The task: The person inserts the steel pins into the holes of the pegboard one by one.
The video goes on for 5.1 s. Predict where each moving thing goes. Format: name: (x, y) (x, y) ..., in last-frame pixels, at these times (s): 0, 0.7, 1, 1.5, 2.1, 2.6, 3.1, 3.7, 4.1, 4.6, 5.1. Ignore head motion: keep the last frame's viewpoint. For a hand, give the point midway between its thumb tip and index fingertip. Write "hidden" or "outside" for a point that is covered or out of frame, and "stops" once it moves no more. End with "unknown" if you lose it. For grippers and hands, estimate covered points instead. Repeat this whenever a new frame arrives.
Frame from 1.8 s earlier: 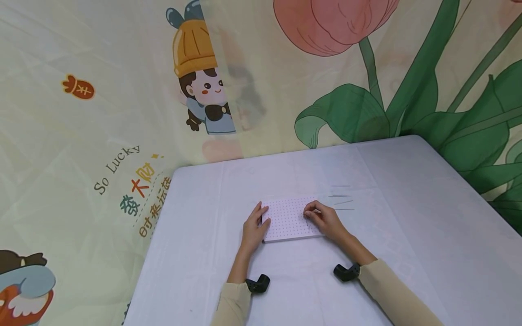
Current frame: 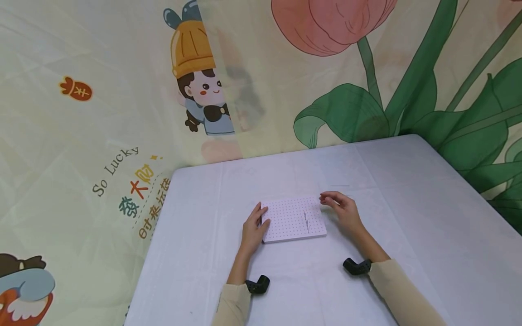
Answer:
thin steel pin: (344, 209) (344, 209) (344, 209) (341, 210) (339, 211) (336, 205) (315, 207) (306, 214) stops
right hand: (323, 199) (342, 204) (338, 208) (339, 209) (338, 210) (336, 205) (315, 204) (304, 207) (303, 211) stops

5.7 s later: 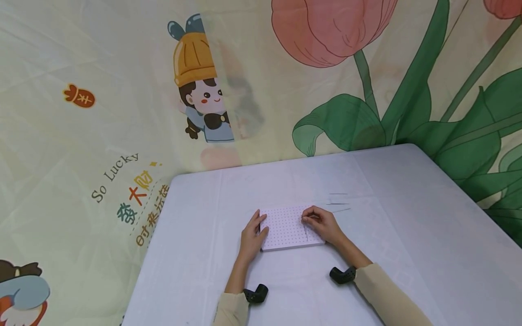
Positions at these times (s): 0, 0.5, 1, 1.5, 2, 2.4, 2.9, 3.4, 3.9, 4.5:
thin steel pin: (342, 210) (342, 210) (342, 210) (342, 210) (342, 210) (339, 209) (339, 211) (337, 208) (329, 205) (303, 215)
right hand: (302, 218) (304, 219) (314, 207) (339, 205) (338, 210) (337, 211) (338, 212) (337, 208) (328, 202) (303, 209)

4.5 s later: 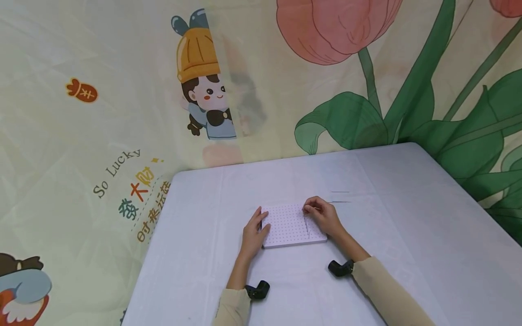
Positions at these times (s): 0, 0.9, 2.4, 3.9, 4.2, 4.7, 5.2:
right hand: (305, 207) (303, 212) (333, 202) stops

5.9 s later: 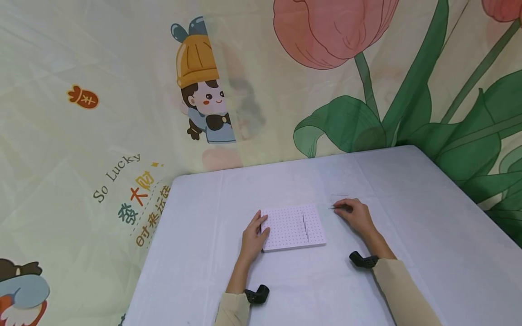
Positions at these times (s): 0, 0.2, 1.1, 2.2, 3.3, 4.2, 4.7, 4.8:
thin steel pin: (334, 208) (335, 209) (333, 211) (309, 209) (303, 216) stops
right hand: (335, 208) (334, 209) (334, 212) (309, 204) (301, 213) (311, 206) (335, 202) (335, 204)

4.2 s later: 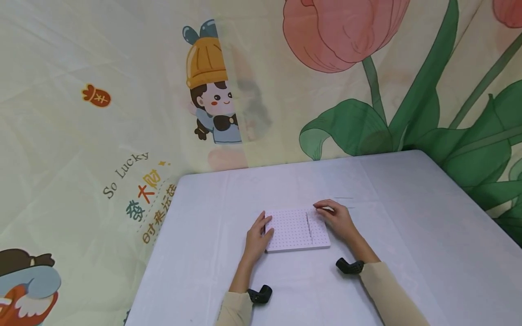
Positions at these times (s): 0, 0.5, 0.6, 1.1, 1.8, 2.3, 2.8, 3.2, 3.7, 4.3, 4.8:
thin steel pin: (347, 207) (347, 207) (347, 207) (342, 207) (338, 203) (333, 203) (311, 208) (307, 212) stops
right hand: (316, 208) (340, 205) (339, 206) (341, 208) (338, 203) (333, 202) (311, 204) (306, 208) (305, 211) (304, 212) (331, 192)

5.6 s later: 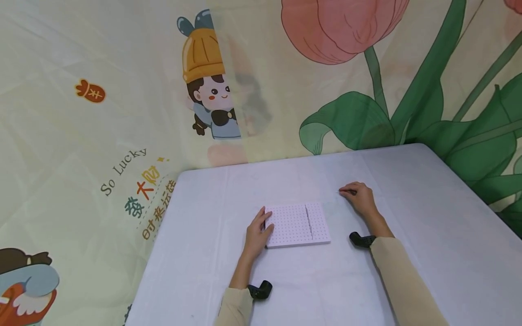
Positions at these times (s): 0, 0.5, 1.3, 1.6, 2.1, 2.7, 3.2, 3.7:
thin steel pin: (342, 192) (340, 192) (323, 193) (311, 198) (306, 204) stops
right hand: (340, 192) (340, 192) (322, 188) (311, 194) (307, 198) (305, 202) stops

